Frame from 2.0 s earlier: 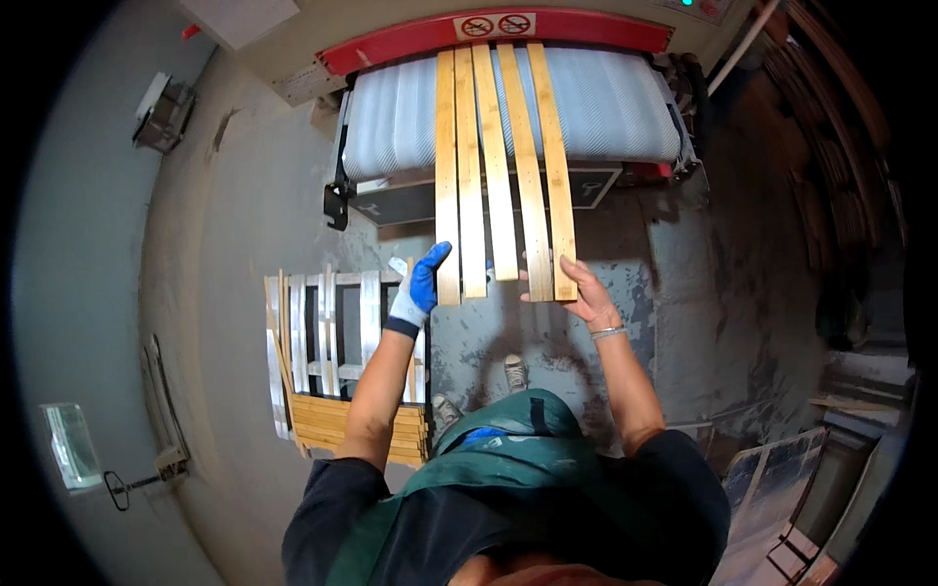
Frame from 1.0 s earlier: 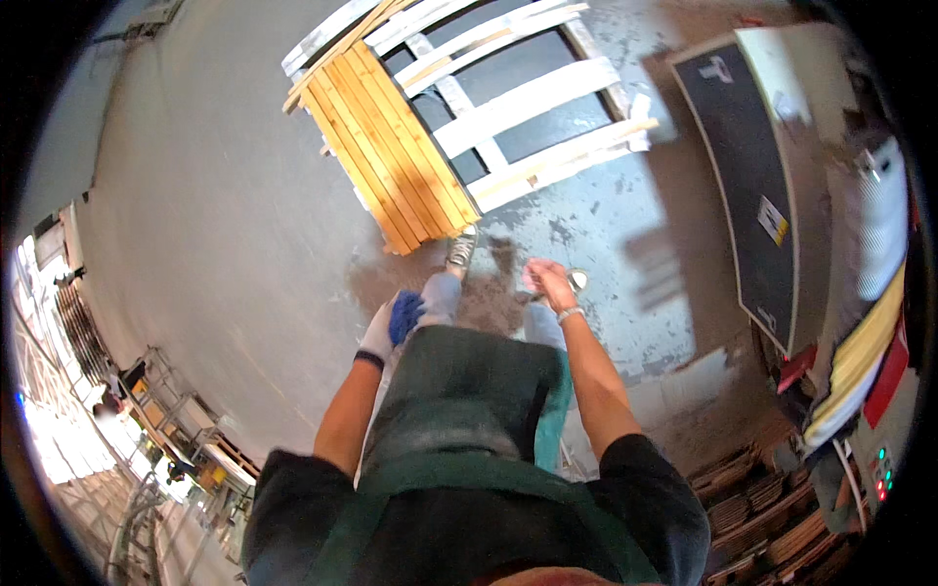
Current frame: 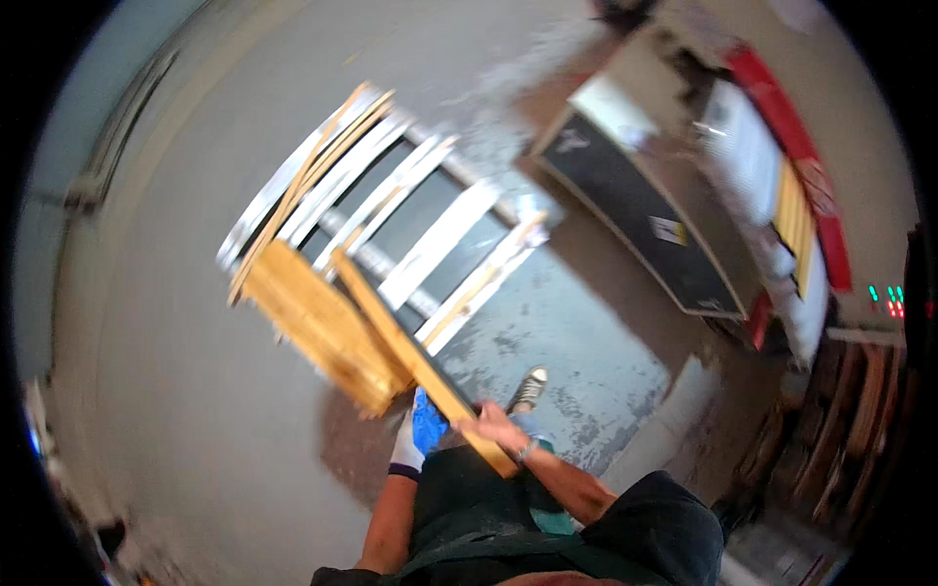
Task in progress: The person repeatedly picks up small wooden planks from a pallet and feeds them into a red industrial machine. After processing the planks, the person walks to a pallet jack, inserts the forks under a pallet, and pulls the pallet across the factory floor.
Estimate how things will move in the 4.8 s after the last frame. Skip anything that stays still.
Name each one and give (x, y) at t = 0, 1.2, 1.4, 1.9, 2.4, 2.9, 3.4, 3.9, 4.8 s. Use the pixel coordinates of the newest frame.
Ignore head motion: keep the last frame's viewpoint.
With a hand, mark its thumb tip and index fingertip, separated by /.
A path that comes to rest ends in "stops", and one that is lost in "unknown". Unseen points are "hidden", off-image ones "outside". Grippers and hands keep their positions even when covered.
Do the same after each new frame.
bunch of wooden planks: (418, 359) (794, 384) (799, 379) (797, 350) (791, 318) (795, 303) (787, 279) (776, 273) (794, 242)
left hand: (420, 395)/(438, 389) (661, 448)/(676, 441) (704, 431)/(693, 433) (709, 388)/(704, 386) (704, 339)/(701, 339) (727, 309)/(724, 315) (737, 273)/(738, 279) (707, 274)/(711, 279) (390, 519)/(400, 517)
right hand: (454, 426)/(468, 415) (672, 460)/(670, 448) (682, 450)/(679, 440) (710, 423)/(707, 414) (730, 397)/(725, 385) (745, 378)/(742, 365) (754, 354)/(750, 341) (758, 361)/(749, 347) (384, 349)/(398, 335)

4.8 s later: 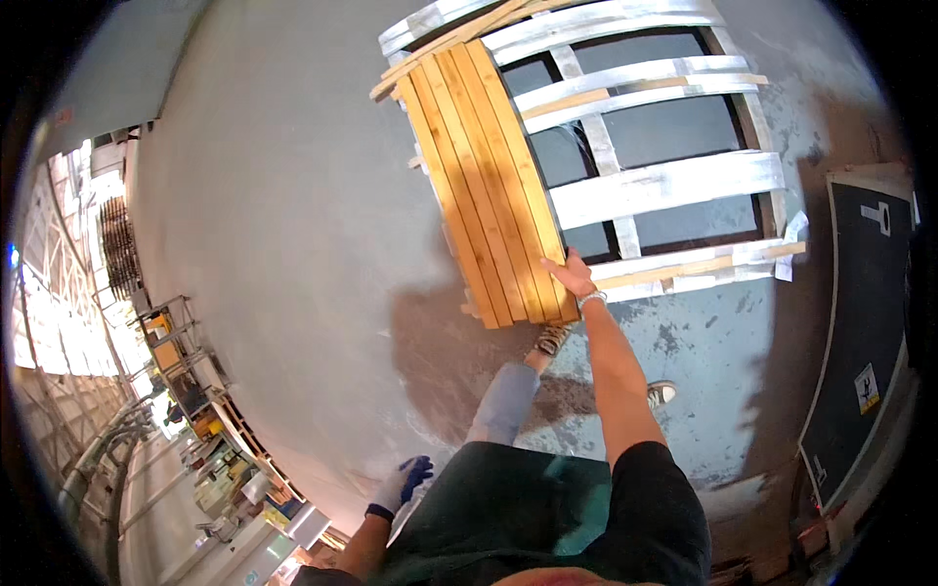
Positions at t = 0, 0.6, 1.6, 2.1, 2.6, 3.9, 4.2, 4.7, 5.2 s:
bunch of wooden planks: (526, 176) outside hidden hidden hidden hidden hidden hidden hidden
left hand: (414, 456)/(426, 455) (567, 418)/(581, 413) outside outside outside/(776, 573) unknown
right hand: (540, 261)/(564, 251) (590, 495)/(604, 477) outside outside outside outside/(804, 564) (752, 528)/(749, 521) (563, 312)/(569, 307) (522, 256)/(537, 248)

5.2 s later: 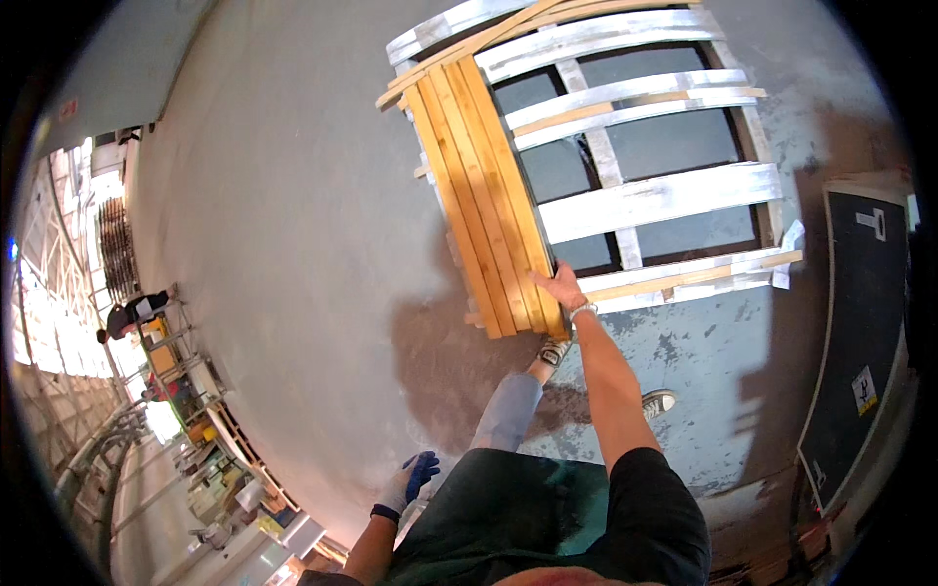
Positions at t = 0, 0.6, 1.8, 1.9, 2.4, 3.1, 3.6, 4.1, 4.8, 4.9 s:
bunch of wooden planks: (519, 195) (632, 408) hidden hidden hidden hidden hidden hidden hidden hidden
left hand: (422, 456)/(432, 453) (606, 439)/(623, 441) outside outside outside (821, 557)/(818, 545) unknown
right hand: (530, 273)/(544, 263) (602, 517)/(623, 484) outside outside outside outside outside/(804, 569) (783, 580)/(796, 551) (523, 290)/(549, 271) (512, 279)/(539, 263)

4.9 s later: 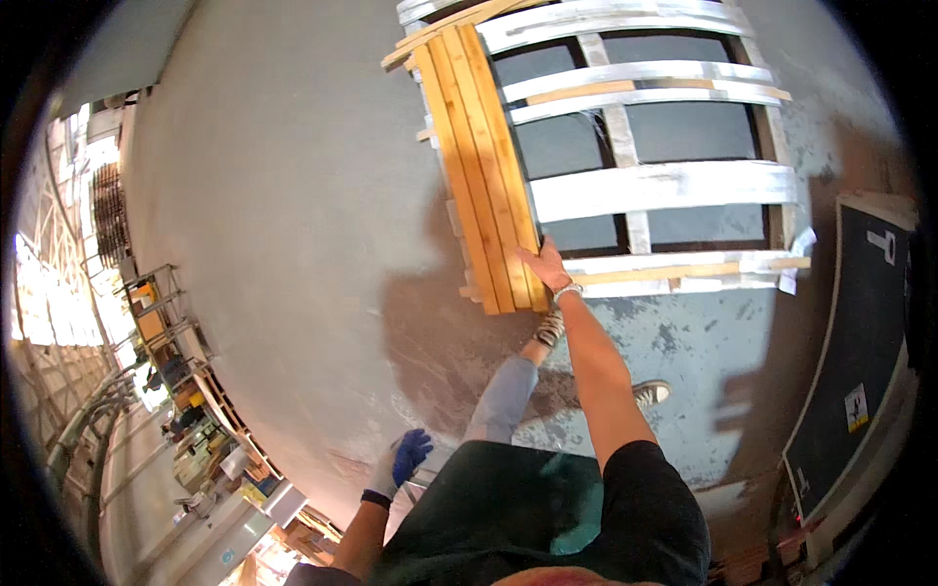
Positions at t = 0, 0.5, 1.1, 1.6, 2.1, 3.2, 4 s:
bunch of wooden planks: (509, 164) (656, 520) hidden hidden hidden hidden hidden
left hand: (411, 436)/(423, 429) (479, 394)/(496, 387) outside outside outside outside/(784, 581) unknown
right hand: (517, 251)/(546, 237) (563, 363)/(576, 359) outside outside outside outside outside

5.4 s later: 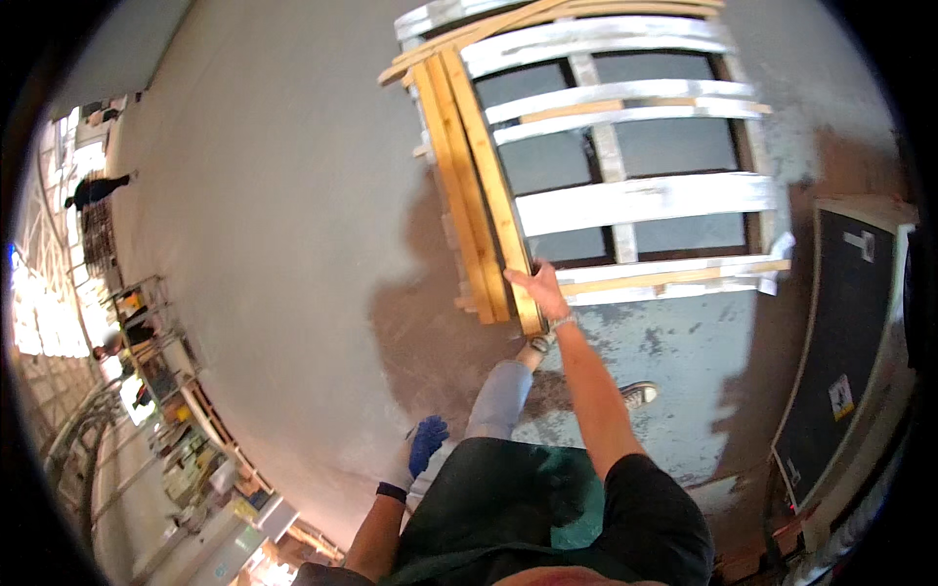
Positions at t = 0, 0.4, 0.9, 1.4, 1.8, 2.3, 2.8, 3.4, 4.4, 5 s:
bunch of wooden planks: (497, 190) outside hidden hidden hidden hidden hidden hidden hidden hidden
left hand: (427, 428)/(441, 420) (568, 417)/(580, 408) outside outside outside outside (785, 578)/(782, 568) (811, 556)/(805, 554) (642, 441)/(659, 439) (418, 443)/(430, 441)
right hand: (507, 274)/(524, 264) (591, 469)/(609, 441) outside outside outside outside outside (764, 581)/(772, 569) (714, 500)/(709, 498) (487, 271)/(514, 251)

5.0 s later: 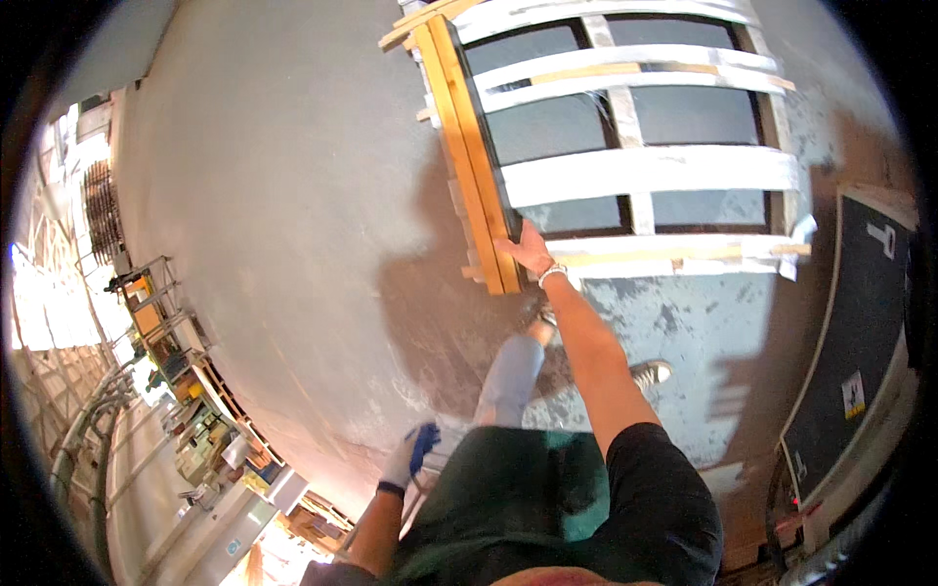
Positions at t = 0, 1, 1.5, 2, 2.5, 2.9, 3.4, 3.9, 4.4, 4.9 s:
left hand: (422, 421)/(435, 419) (699, 530)/(704, 521) outside outside outside (793, 563)/(788, 554) (821, 553)/(813, 547) unknown
right hand: (501, 238)/(531, 218) outside/(666, 548) outside outside outside outside outside/(773, 582) (781, 572)/(791, 554) (726, 489)/(722, 482) (506, 273)/(527, 256)

